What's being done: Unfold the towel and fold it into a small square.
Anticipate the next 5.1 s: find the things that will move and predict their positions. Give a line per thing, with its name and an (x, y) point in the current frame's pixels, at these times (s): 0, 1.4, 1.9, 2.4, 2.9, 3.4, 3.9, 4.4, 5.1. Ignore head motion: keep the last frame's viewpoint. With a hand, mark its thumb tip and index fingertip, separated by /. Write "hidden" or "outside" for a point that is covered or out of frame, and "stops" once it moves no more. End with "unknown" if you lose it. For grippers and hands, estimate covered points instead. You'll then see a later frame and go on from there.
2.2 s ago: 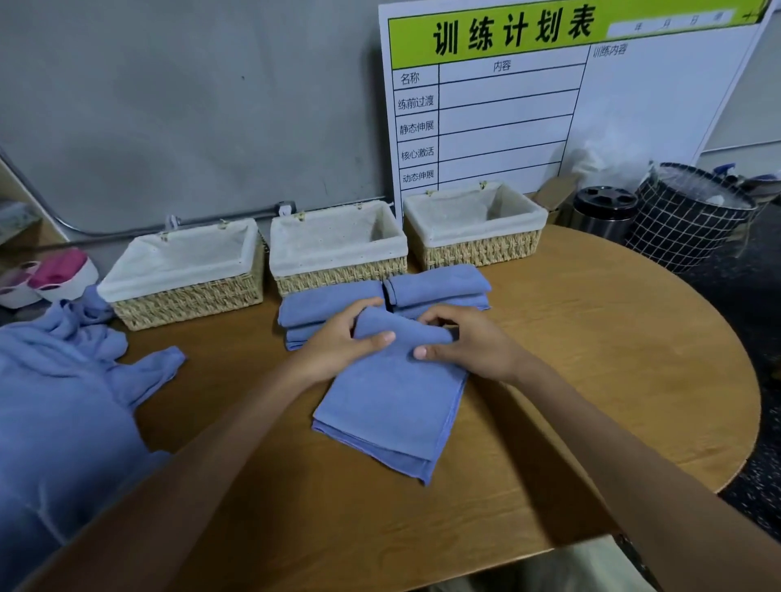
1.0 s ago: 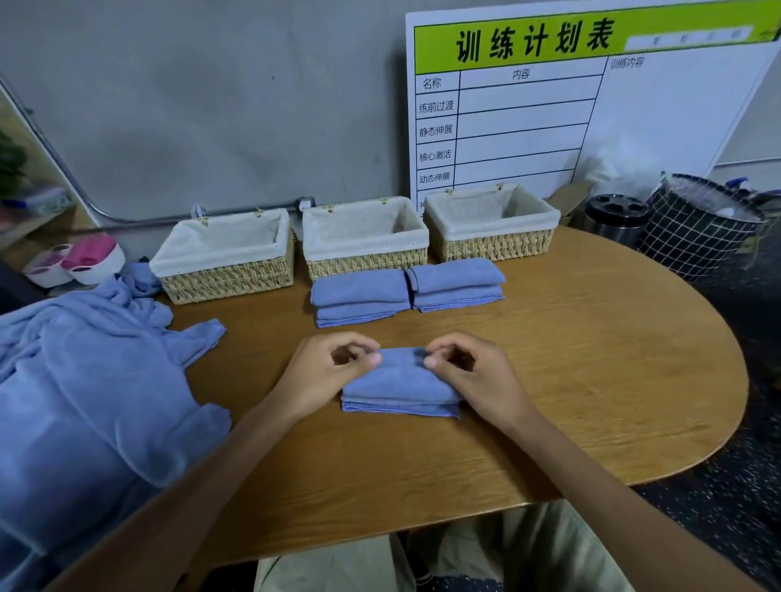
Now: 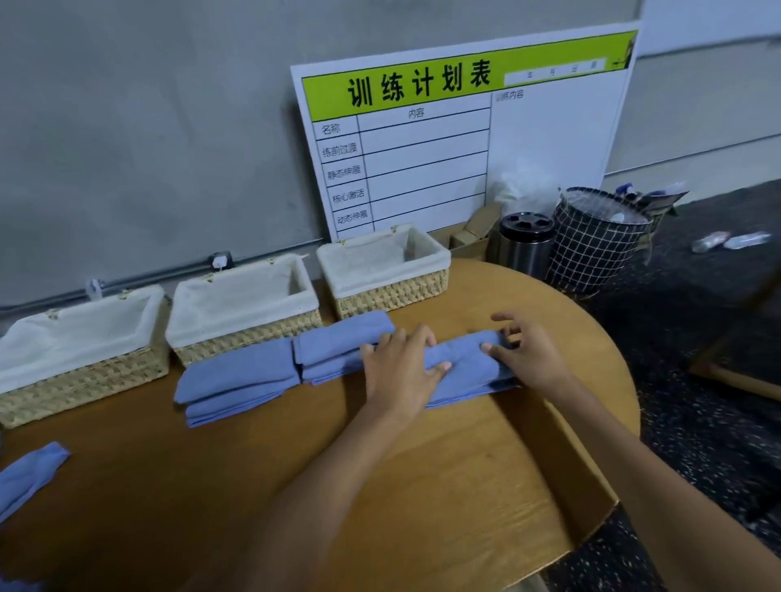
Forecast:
blue towel: (461, 367) (426, 318) (430, 316) (440, 303) stops
blue towel: hidden hidden hidden outside outside outside (170, 470) (313, 410) (296, 431)
left hand: (449, 356)/(431, 343) (416, 310)/(403, 304) (394, 302)/(399, 299) outside outside outside (105, 459)/(80, 485) (197, 419)/(178, 448) (280, 494)/(277, 464)
right hand: (481, 345)/(490, 319) (454, 291)/(454, 291) (462, 289)/(460, 287) (72, 458)/(68, 466) outside outside (264, 383)/(270, 392) (446, 315)/(443, 321) (308, 442)/(317, 452)

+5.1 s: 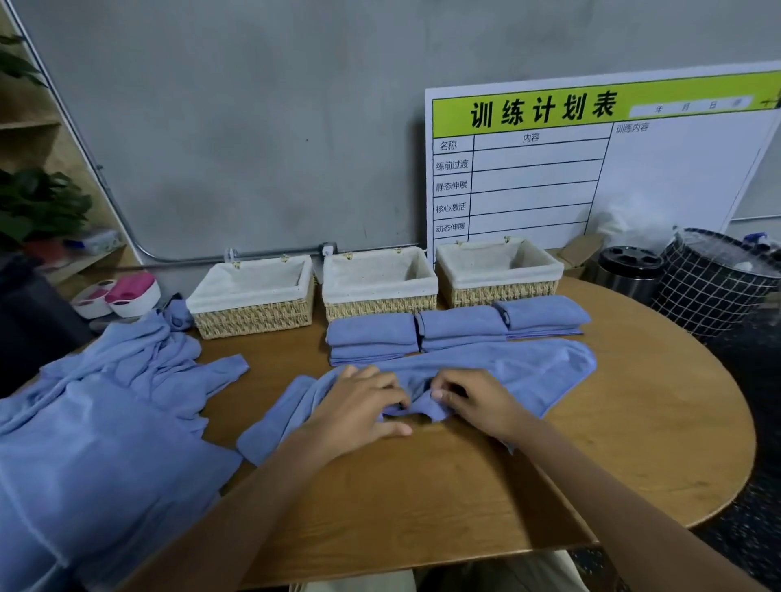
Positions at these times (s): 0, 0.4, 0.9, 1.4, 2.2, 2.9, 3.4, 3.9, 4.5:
blue towel: (427, 381) (435, 383) (416, 358) (412, 339) (424, 346) (410, 297) (376, 336) (434, 348) (453, 455)
left hand: (411, 424)/(403, 406) (405, 300)/(405, 310) (408, 274)/(386, 276) (316, 242)/(311, 264) (283, 311)/(274, 316) (167, 217)/(163, 233) (122, 183)/(116, 197) (110, 198)/(99, 205) (326, 376)/(329, 374)
right hand: (433, 392)/(439, 402) (410, 326)/(441, 330) (478, 263)/(465, 263) (507, 258)/(471, 252) (520, 212)/(518, 231) (617, 118)/(608, 154) (645, 90)/(653, 138) (736, 98)/(739, 130) (547, 350)/(563, 360)

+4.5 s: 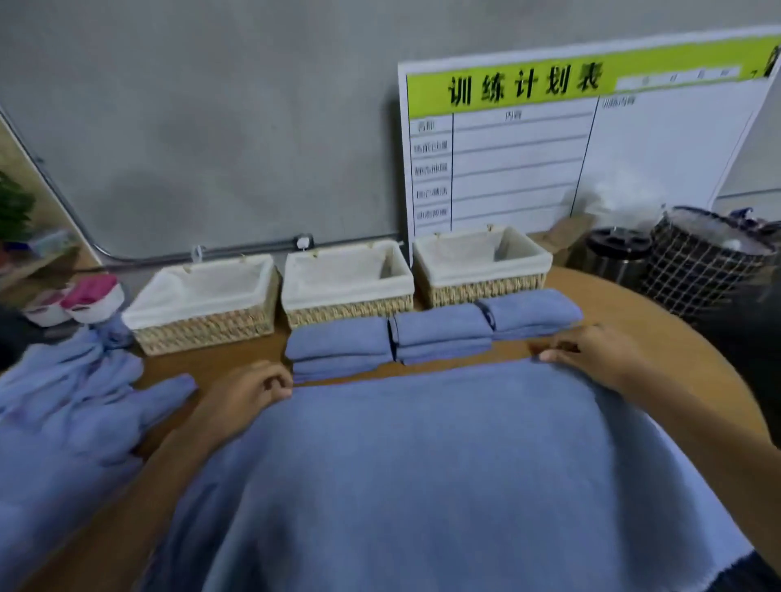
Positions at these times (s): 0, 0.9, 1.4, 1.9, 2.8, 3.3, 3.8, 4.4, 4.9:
blue towel: (433, 482) (421, 482) (431, 475) (429, 477) (418, 479) (422, 490) (408, 471) (412, 457) (409, 455)
left hand: (287, 395)/(290, 393) (276, 416)/(266, 387) (298, 431)/(271, 392) (289, 419)/(265, 385) (247, 389)/(251, 393) (242, 409)/(245, 413) (217, 416)/(220, 421) (226, 442)/(228, 448) (218, 461)/(219, 466)
right hand: (537, 354)/(554, 363) (510, 366)/(503, 351) (555, 364)/(564, 339) (547, 373)/(548, 347) (551, 339)/(547, 342) (558, 367)/(558, 365) (578, 367)/(581, 365) (576, 396)/(581, 392) (584, 405)/(591, 403)

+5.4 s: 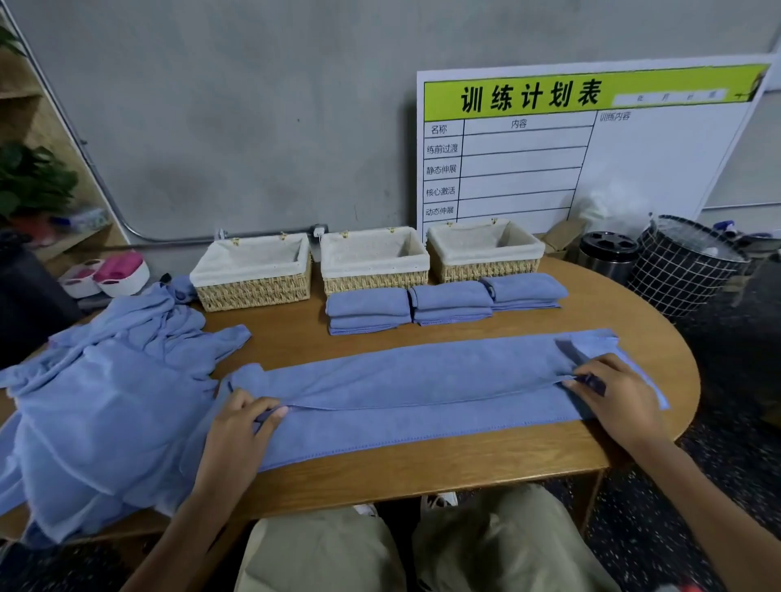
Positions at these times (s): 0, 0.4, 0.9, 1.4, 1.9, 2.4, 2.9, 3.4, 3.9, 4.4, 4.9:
blue towel: (421, 393) (422, 392) (422, 391) (426, 383) (427, 387) (423, 375) (429, 378) (436, 377) (442, 383) (429, 383) (429, 382)
left hand: (278, 418)/(277, 415) (274, 436)/(274, 427) (282, 433)/(283, 422) (277, 427)/(276, 414) (271, 437)/(261, 436) (277, 405)/(274, 400) (271, 430)/(264, 430) (243, 390)/(248, 394) (242, 377)/(254, 370) (223, 364)/(215, 354) (214, 363)/(223, 358)
right hand: (570, 384)/(576, 382) (584, 389)/(591, 386) (576, 393)/(579, 388) (589, 386)/(589, 381) (594, 403)/(594, 397) (586, 372)/(585, 367) (596, 394)/(596, 389) (394, 400)/(388, 398) (237, 428)/(265, 408) (248, 404)/(241, 402) (237, 431)/(225, 431)

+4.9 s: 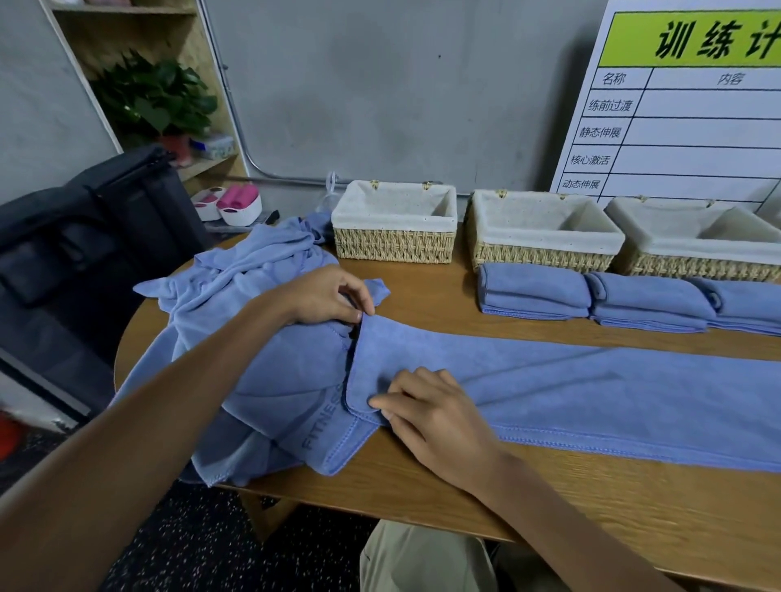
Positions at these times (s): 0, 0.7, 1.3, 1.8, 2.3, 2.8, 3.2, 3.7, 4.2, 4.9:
blue towel: (598, 397) (614, 399) (614, 399) (614, 399) (614, 399) (614, 399) (614, 399) (614, 399) (614, 399) (695, 417)
left hand: (358, 319)/(369, 316) (474, 405)/(457, 346) (517, 415)/(484, 347) (550, 406)/(523, 350) (587, 434)/(569, 424) (598, 428)/(570, 436) (636, 420)/(595, 365) (716, 435)/(674, 371) outside/(754, 377) outside
right hand: (389, 407)/(375, 404) (574, 411)/(559, 359) (680, 431)/(661, 372) (661, 435)/(655, 443) (648, 437)/(646, 440) (672, 440)/(663, 446) outside/(751, 376) outside outside outside

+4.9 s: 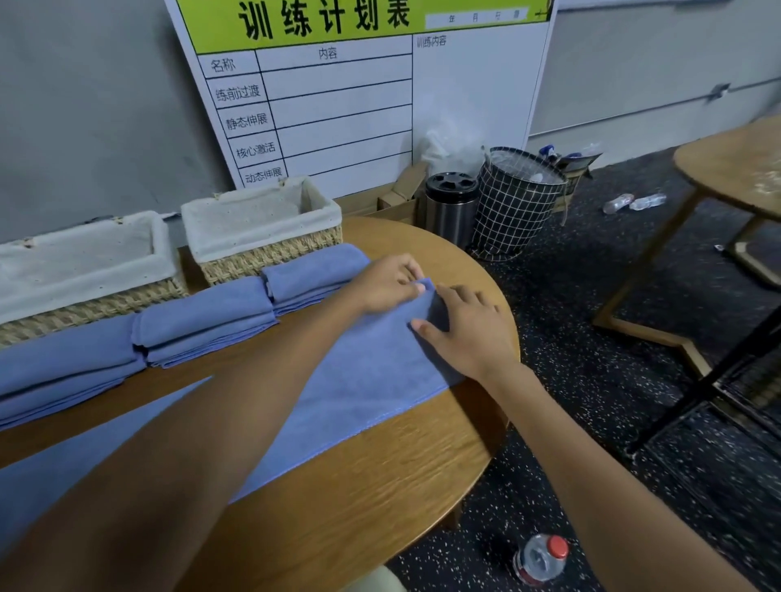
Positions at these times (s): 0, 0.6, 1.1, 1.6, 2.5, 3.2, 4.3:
blue towel: (287, 415) (247, 428) outside outside (8, 538) (148, 474) outside
left hand: (421, 288)/(419, 284) (357, 259)/(371, 236) outside outside outside (248, 358)/(276, 340) outside
right hand: (416, 319)/(437, 292) (412, 307)/(417, 330) outside outside (141, 459)/(179, 393) (258, 387)/(273, 382) outside

